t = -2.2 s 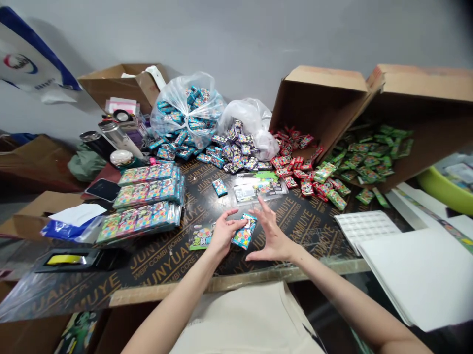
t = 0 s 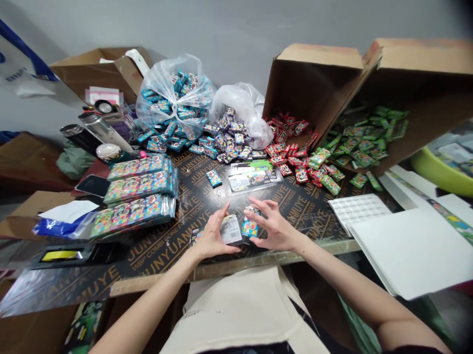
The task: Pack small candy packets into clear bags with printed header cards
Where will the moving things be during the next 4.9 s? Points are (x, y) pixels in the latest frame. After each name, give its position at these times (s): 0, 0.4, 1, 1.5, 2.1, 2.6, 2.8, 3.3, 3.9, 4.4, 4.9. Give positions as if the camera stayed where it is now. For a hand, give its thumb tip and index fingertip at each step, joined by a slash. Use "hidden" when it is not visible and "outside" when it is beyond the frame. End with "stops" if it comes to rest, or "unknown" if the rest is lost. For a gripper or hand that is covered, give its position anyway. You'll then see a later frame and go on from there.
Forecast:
clear bag with printed card: (219, 232) (220, 226) (216, 220) (220, 227) (220, 227) (220, 227) (221, 227) (223, 227) (220, 225) (222, 226) (217, 228)
purple candy packet: hidden hidden hidden (221, 154) (234, 201) (246, 211) (250, 207) (246, 221) hidden hidden hidden
red candy packet: hidden hidden hidden hidden hidden hidden hidden hidden hidden (284, 167) (264, 164)
left hand: (238, 248)/(227, 204) (237, 240)/(229, 198) (238, 227)/(228, 193) (220, 195)/(211, 181) (241, 200)/(241, 204) (236, 219)/(234, 210) (232, 241)/(225, 208) (230, 246)/(224, 205) (233, 237)/(223, 201) (239, 233)/(239, 209) (235, 218)/(233, 202)
right hand: (255, 238)/(247, 211) (252, 237)/(253, 202) (238, 176)/(250, 154) (220, 164)/(226, 138) (246, 219)/(245, 176) (249, 220)/(253, 188) (251, 213)/(261, 187) (250, 227)/(252, 197) (245, 225)/(252, 199) (284, 167)/(295, 149) (276, 164)/(291, 146)

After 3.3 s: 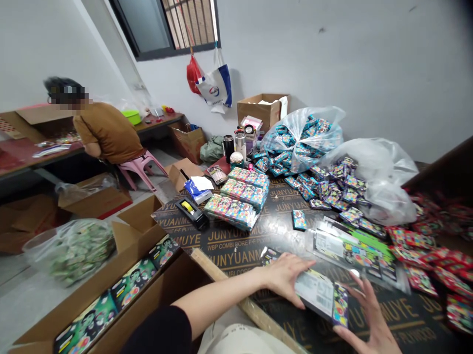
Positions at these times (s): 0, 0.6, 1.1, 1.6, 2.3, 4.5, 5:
clear bag with printed card: (302, 282) (299, 277) (298, 279) (293, 277) (293, 277) hidden hidden
red candy packet: hidden hidden (440, 278) (406, 254) (335, 273) hidden hidden
left hand: (307, 314)/(316, 260) (312, 306)/(315, 254) (317, 307)/(328, 277) (327, 288)/(326, 265) (334, 288)/(338, 288) unknown
right hand: (342, 317)/(365, 283) (341, 311)/(367, 288) (436, 277)/outside (439, 272)/outside (341, 286)/(377, 257) unknown

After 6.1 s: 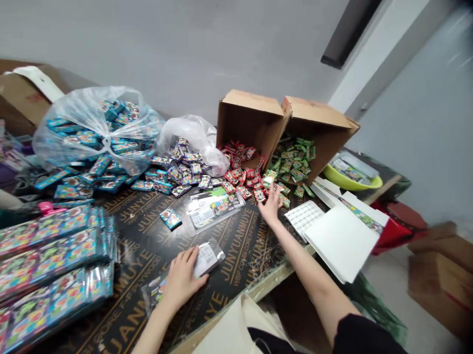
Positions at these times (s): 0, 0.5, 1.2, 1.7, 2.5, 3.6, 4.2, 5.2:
clear bag with printed card: (185, 275) (185, 279) (190, 275) (208, 270) (223, 281) (229, 291) (227, 286) (225, 292)
green candy packet: (268, 181) (246, 233) (229, 240) (213, 233) hidden hidden hidden hidden
left hand: (203, 273)/(201, 248) (234, 247)/(232, 241) (206, 284)/(197, 243) (220, 268)/(200, 238) (207, 249)/(207, 241) (218, 261)/(218, 263) (215, 261)/(225, 255) (211, 261)/(214, 263)
right hand: (260, 203)/(272, 186) (252, 236)/(261, 203) (234, 252)/(235, 223) (235, 237)/(244, 206) (228, 241)/(232, 217) (232, 248)/(237, 203) (238, 234)/(256, 197) (213, 254)/(221, 208)

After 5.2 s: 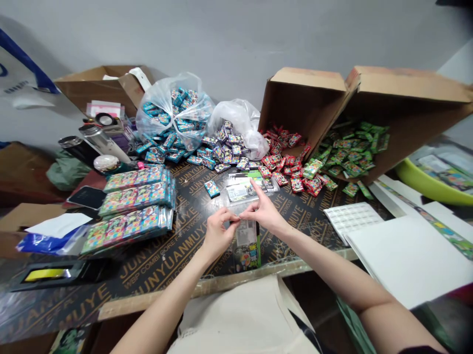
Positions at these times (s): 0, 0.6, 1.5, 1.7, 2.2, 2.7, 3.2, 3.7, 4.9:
clear bag with printed card: (246, 244) (245, 242) (247, 243) (235, 236) (247, 223) (239, 243) (238, 244) (238, 246) (224, 236)
left hand: (238, 222)/(240, 224) (236, 220)/(239, 222) (242, 219)/(241, 220) (226, 214)/(225, 214) (228, 229)/(218, 213) (237, 223)/(236, 220) (236, 228)/(236, 229) (232, 230)/(237, 231) (225, 244)/(227, 233)
right hand: (241, 216)/(253, 182) (247, 207)/(261, 177) (241, 210)/(258, 181) (259, 197)/(273, 184) (260, 214)/(273, 183) (249, 219)/(257, 191) (252, 222)/(256, 195) (259, 209)/(260, 203) (250, 203)/(249, 197)

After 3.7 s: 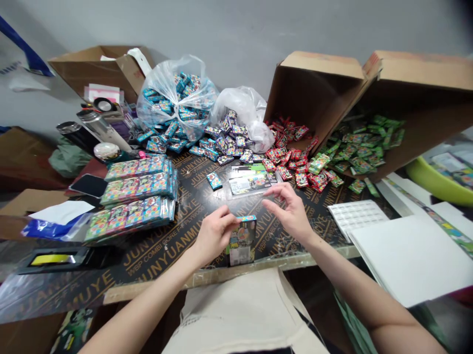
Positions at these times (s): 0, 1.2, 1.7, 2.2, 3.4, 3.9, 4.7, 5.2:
clear bag with printed card: (242, 241) (233, 230) (129, 218) (122, 216) stops
white label sheet: (358, 216) (358, 216) (358, 216) (360, 211) (258, 204) (258, 207) (264, 231) (272, 222)
clear bag with printed card: hidden hidden hidden hidden hidden hidden (248, 183) (311, 167)
left hand: (235, 224)/(240, 226) (228, 238)/(230, 227) (162, 221)/(156, 201) (204, 212)/(204, 196) (252, 226)/(242, 205) (245, 212)/(243, 215) (250, 210)/(245, 213) (257, 204)/(253, 206)
right hand: (264, 205)/(265, 198) (254, 198)/(253, 191) (255, 209)/(254, 203) (336, 216)/(339, 218) (273, 223)/(269, 210) (273, 214)/(273, 216) (269, 190)/(258, 178) (330, 183)/(333, 173)

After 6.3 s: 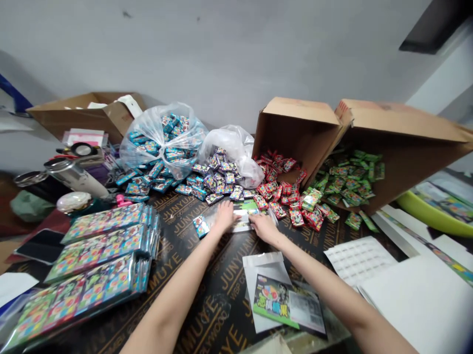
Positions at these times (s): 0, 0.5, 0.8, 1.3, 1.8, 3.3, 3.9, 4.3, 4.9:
stack of clear bags with cards: (242, 216) (249, 221) (248, 218) (243, 221) (254, 227) (251, 246) stops
clear bag with printed card: hidden hidden hidden hidden (253, 224) (202, 327) (221, 295) (225, 307) (218, 332)
left hand: (242, 220)/(235, 209) (242, 226)/(233, 211) (242, 225)/(237, 221) (240, 239)/(240, 243) (238, 252)/(236, 248) (205, 306)/(217, 293) (215, 313)/(216, 299) (205, 291)/(220, 279) (208, 292)/(213, 279)
right hand: (253, 225)/(251, 223) (254, 236)/(255, 240) (253, 231)/(252, 229) (246, 220)/(241, 200) (259, 217)/(260, 213) (219, 290)/(223, 246) (224, 325)/(219, 296) (242, 259)/(230, 270) (227, 282)/(228, 272)

